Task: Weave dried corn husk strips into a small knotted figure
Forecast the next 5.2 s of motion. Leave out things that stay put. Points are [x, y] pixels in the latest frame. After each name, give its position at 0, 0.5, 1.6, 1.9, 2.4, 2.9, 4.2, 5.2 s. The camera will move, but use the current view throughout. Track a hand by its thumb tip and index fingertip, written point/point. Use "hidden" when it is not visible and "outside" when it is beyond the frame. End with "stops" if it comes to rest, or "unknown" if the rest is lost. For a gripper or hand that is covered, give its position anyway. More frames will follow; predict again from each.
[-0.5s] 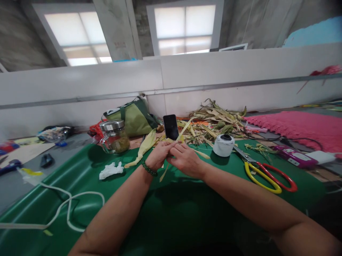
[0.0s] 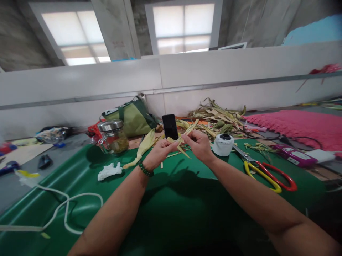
woven corn husk strips: [179, 142] [180, 143] [180, 143] [180, 143] [181, 143] [171, 140] [177, 141] [176, 142]
left hand: [182, 143]/[179, 152] [184, 145]/[175, 155] [186, 146]/[180, 152] [186, 146]/[181, 150] [186, 146]/[180, 147] [174, 139]/[171, 138] [181, 143]/[179, 146] [181, 146]/[173, 144]
right hand: [182, 135]/[186, 142] [181, 137]/[181, 140] [180, 138]/[184, 143] [180, 139]/[184, 143] [181, 137]/[183, 141] [183, 138]/[182, 140] [183, 134]/[183, 136] [179, 141]/[181, 145]

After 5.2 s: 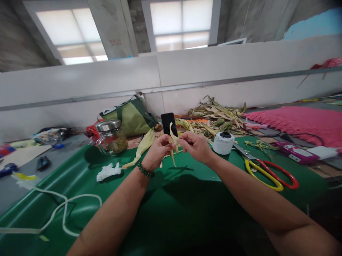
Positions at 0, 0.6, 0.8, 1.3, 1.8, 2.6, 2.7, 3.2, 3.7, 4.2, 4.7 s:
left hand: [181, 145]/[172, 144] [179, 145]/[171, 142] [179, 147]/[172, 143] [178, 146]/[171, 144] [179, 147]/[171, 145] [178, 146]/[170, 146] [177, 146]/[170, 145] [180, 146]/[172, 140] [179, 146]/[173, 138] [180, 148]/[177, 144] [179, 154]/[178, 157]
right hand: [178, 140]/[180, 144] [180, 145]/[180, 146] [178, 145]/[178, 147] [177, 144]/[174, 143] [180, 141]/[180, 146] [178, 143]/[179, 147] [175, 146]/[176, 149] [178, 140]/[175, 142] [180, 139]/[176, 140] [176, 145]/[171, 138] [175, 145]/[176, 147]

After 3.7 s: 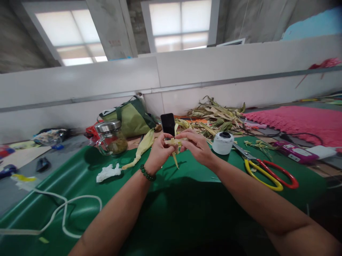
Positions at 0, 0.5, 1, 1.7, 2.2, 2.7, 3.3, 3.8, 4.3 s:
woven corn husk strips: [174, 143] [174, 143] [175, 148] [177, 145] [185, 152] [176, 144] [174, 141] [179, 144] [177, 144]
left hand: [179, 147]/[173, 139] [180, 148]/[177, 144] [179, 155]/[177, 157] [187, 153]/[186, 154] [191, 162]/[187, 165] [183, 147]/[180, 148] [179, 144]/[176, 145] [187, 151]/[183, 155] [185, 153]/[180, 159]
right hand: [180, 140]/[175, 140] [175, 146]/[171, 139] [175, 146]/[175, 148] [190, 124]/[187, 130] [183, 131]/[186, 136] [181, 146]/[186, 151] [187, 141]/[191, 147] [179, 142]/[182, 147] [176, 146]/[181, 148]

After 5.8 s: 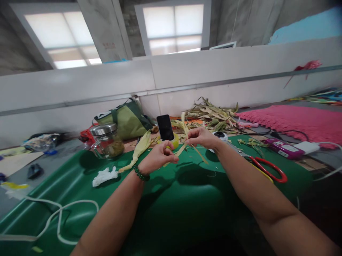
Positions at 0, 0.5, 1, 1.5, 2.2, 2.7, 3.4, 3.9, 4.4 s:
woven corn husk strips: [182, 147] [175, 146] [176, 148] [177, 149] [178, 150] [177, 152] [172, 147] [167, 143] [171, 144]
left hand: [180, 159]/[172, 151] [180, 152]/[174, 149] [178, 152]/[178, 154] [179, 153]/[181, 153] [184, 158]/[184, 160] [182, 156]/[180, 159] [178, 147]/[174, 150] [171, 143]/[169, 146] [173, 144]/[171, 145]
right hand: [185, 144]/[188, 143] [177, 151]/[175, 146] [179, 153]/[179, 147] [176, 149]/[180, 148] [176, 138]/[181, 145] [181, 154]/[183, 155] [181, 137]/[188, 144] [174, 149]/[183, 155] [175, 147]/[182, 153]

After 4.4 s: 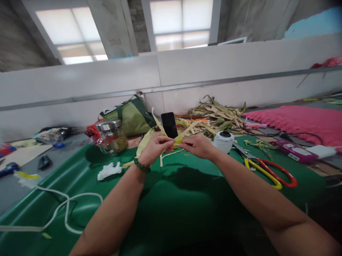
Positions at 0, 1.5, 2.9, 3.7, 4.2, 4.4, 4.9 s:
left hand: [177, 142]/[175, 143] [179, 145]/[176, 144] [174, 136]/[173, 138] [173, 138]/[173, 141] [181, 148]/[181, 151] [181, 142]/[180, 150] [178, 146]/[176, 154]
right hand: [180, 145]/[186, 151] [175, 145]/[182, 151] [169, 149]/[177, 157] [179, 137]/[179, 143] [178, 134]/[179, 140] [180, 132]/[180, 138] [201, 116]/[199, 121]

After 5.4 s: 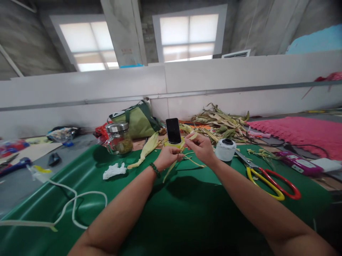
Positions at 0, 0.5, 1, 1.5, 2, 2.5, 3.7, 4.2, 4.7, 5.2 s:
woven corn husk strips: [181, 149] [177, 144] [178, 142] [175, 142] [178, 144] [181, 146] [175, 143] [179, 145] [179, 143] [178, 146]
right hand: [185, 139]/[186, 142] [181, 145]/[179, 146] [182, 145]/[181, 148] [179, 149]/[176, 152] [170, 157]/[172, 159] [183, 140]/[183, 144] [179, 153]/[174, 155] [179, 146]/[184, 156] [184, 140]/[185, 142] [181, 149]/[182, 154]

